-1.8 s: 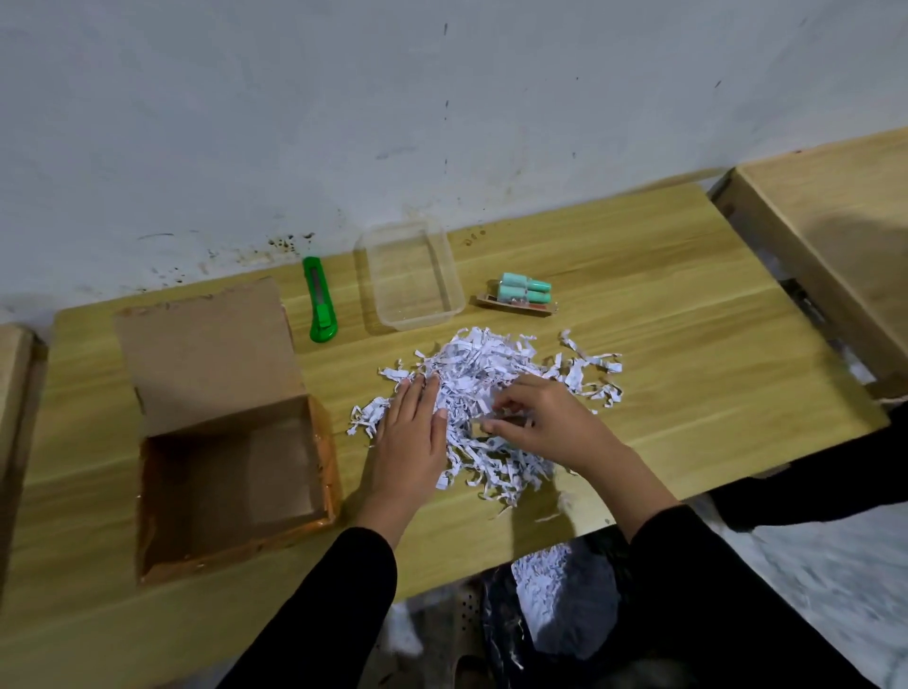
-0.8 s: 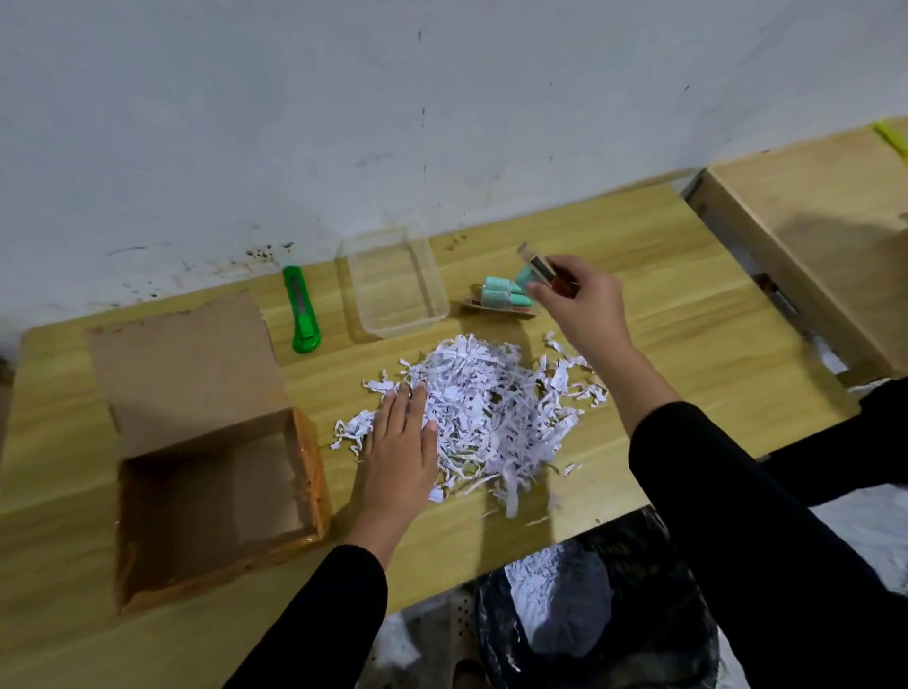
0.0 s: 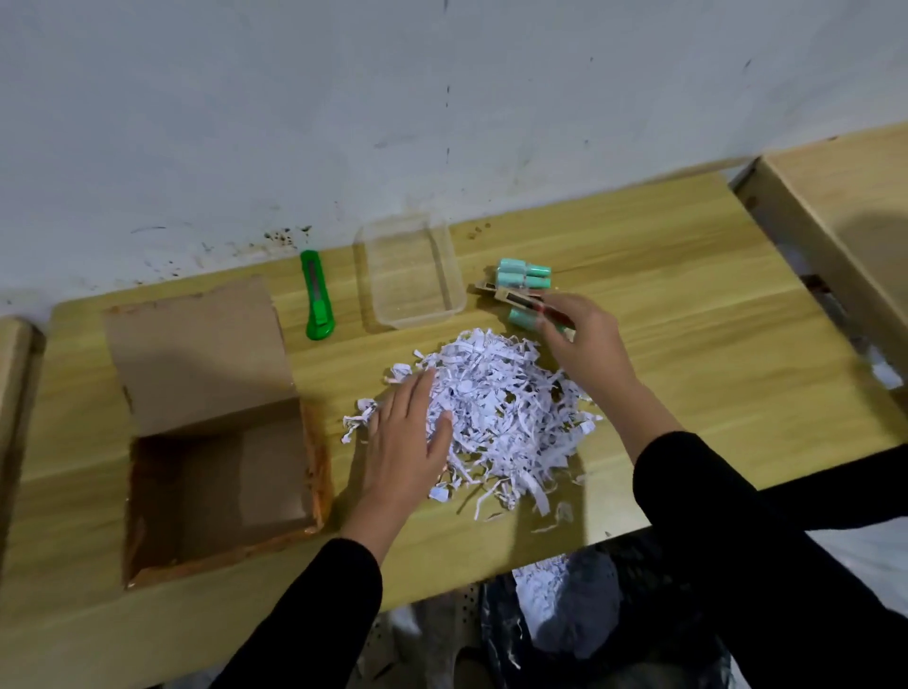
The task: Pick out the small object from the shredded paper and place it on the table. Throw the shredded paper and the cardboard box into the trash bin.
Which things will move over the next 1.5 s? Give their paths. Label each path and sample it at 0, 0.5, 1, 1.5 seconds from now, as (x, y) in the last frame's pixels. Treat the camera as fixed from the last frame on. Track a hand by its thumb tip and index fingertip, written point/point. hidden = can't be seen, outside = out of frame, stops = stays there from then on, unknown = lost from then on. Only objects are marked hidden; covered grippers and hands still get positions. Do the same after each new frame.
pile of white shredded paper: (490, 412) (491, 420) (486, 390) (468, 400)
left hand: (448, 411)/(432, 369) (469, 474)/(395, 383) (476, 469)/(456, 333) (458, 449)/(452, 362)
right hand: (533, 318)/(541, 293) (562, 427)/(584, 367) (496, 470)/(503, 344) (492, 441)/(465, 341)

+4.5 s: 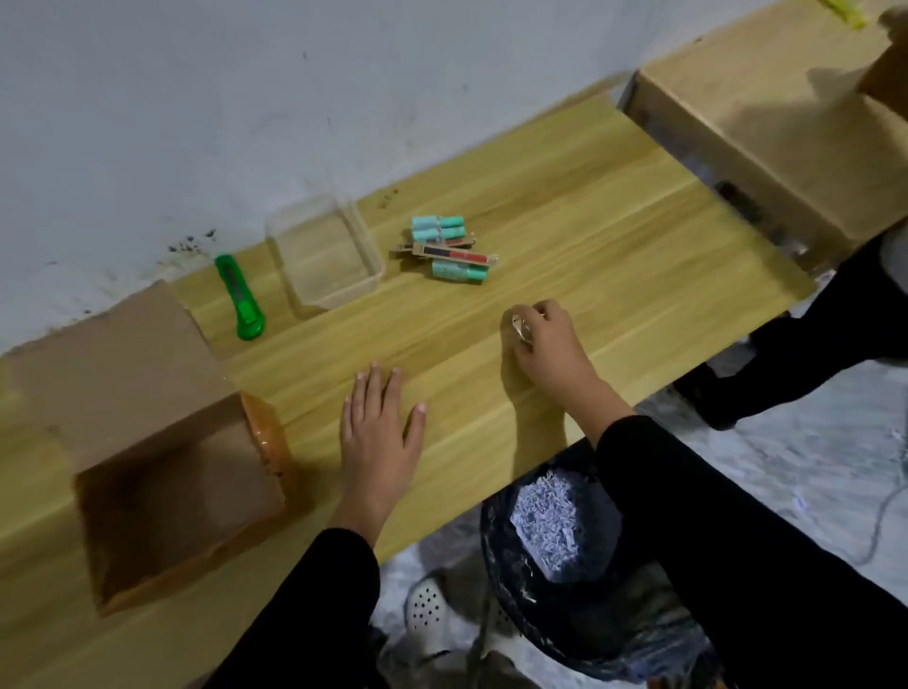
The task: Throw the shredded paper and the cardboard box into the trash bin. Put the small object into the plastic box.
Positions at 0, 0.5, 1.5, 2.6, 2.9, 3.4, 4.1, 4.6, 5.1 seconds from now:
open brown cardboard box: (153, 455) (153, 455) (196, 432) (695, 447) (646, 488) (566, 519) (566, 519) hidden hidden
bundle of teal tubes with red-striped pack: (457, 261) (457, 261) (457, 261) (457, 261) (457, 261) (457, 261) (457, 261) (448, 261) (435, 249)
bundle of teal tubes with brown flat pack: (437, 232) (437, 232) (437, 232) (437, 232) (437, 232) (437, 232) (437, 232) (431, 232) (418, 230)
small white paper scrap: (522, 328) (610, 415) hidden hidden hidden hidden hidden hidden hidden
left hand: (417, 403)/(392, 368) (444, 411)/(411, 377) (95, 468)/(68, 454) (666, 470)/(667, 424) (637, 502)/(636, 465) (625, 533)/(611, 487) (428, 282)/(412, 257) (297, 259)/(271, 252) (293, 258)/(275, 239)
right hand: (521, 338)/(516, 310) (614, 418)/(601, 415) (285, 432)/(284, 392) (845, 590)/(853, 543) (770, 606)/(780, 572) (703, 606)/(722, 584) (563, 332)/(589, 294) (439, 284)/(441, 201) (416, 261)/(419, 196)

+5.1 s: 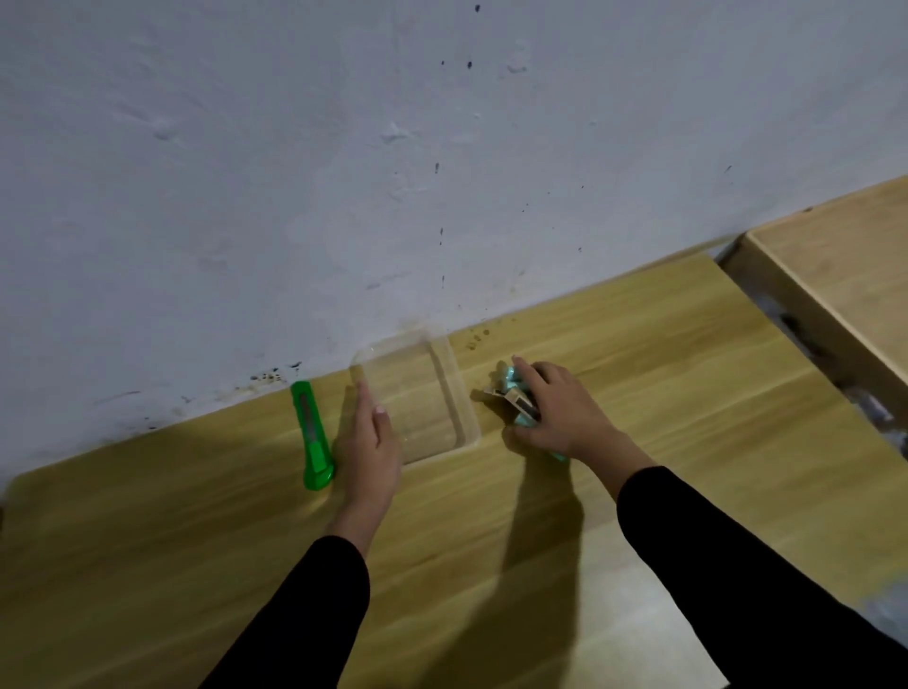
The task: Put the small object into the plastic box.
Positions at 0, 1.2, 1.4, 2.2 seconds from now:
bundle of teal tubes with red-striped pack: (525, 408) (410, 388) (397, 404) (397, 422)
bundle of teal tubes with brown flat pack: (508, 381) (406, 358) (398, 378) (402, 383)
right hand: (507, 426)/(517, 352) (391, 410)/(419, 341) (388, 420)/(414, 352) (407, 444)/(403, 375)

